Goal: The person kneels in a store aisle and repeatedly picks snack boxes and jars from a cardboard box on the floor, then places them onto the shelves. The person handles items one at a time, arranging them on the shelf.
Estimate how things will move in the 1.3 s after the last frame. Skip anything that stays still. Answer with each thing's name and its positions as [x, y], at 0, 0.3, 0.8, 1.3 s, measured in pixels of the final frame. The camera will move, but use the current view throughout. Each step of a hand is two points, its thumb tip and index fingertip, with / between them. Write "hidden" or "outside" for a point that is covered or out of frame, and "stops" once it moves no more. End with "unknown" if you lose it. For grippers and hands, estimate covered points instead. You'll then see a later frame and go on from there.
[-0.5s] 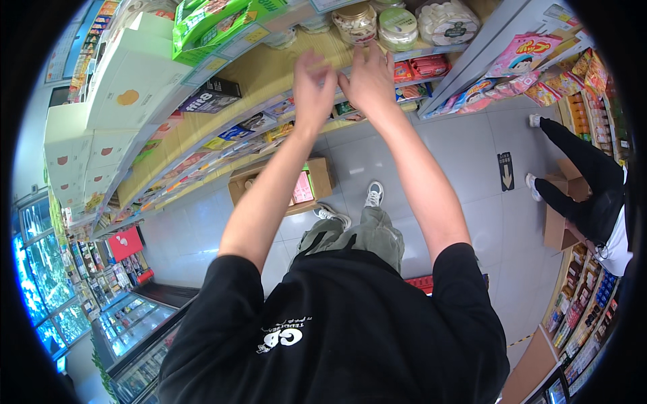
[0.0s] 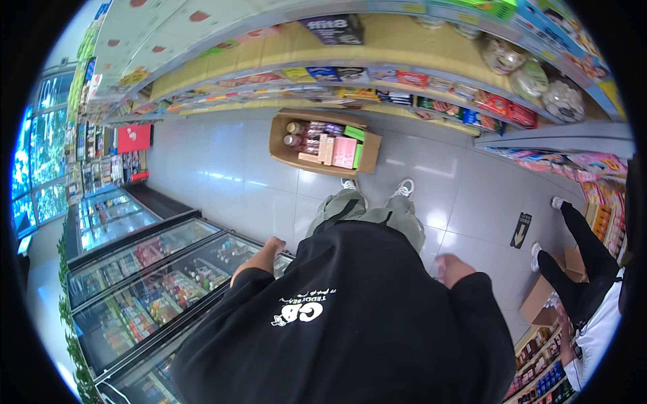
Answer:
left hand: [285, 243]/[284, 246] [302, 233]/[300, 232] [272, 182]/[272, 183] [288, 152]/[287, 144]
right hand: [433, 259]/[435, 263] [447, 238]/[444, 244] [346, 217]/[350, 215] [330, 228]/[337, 225]

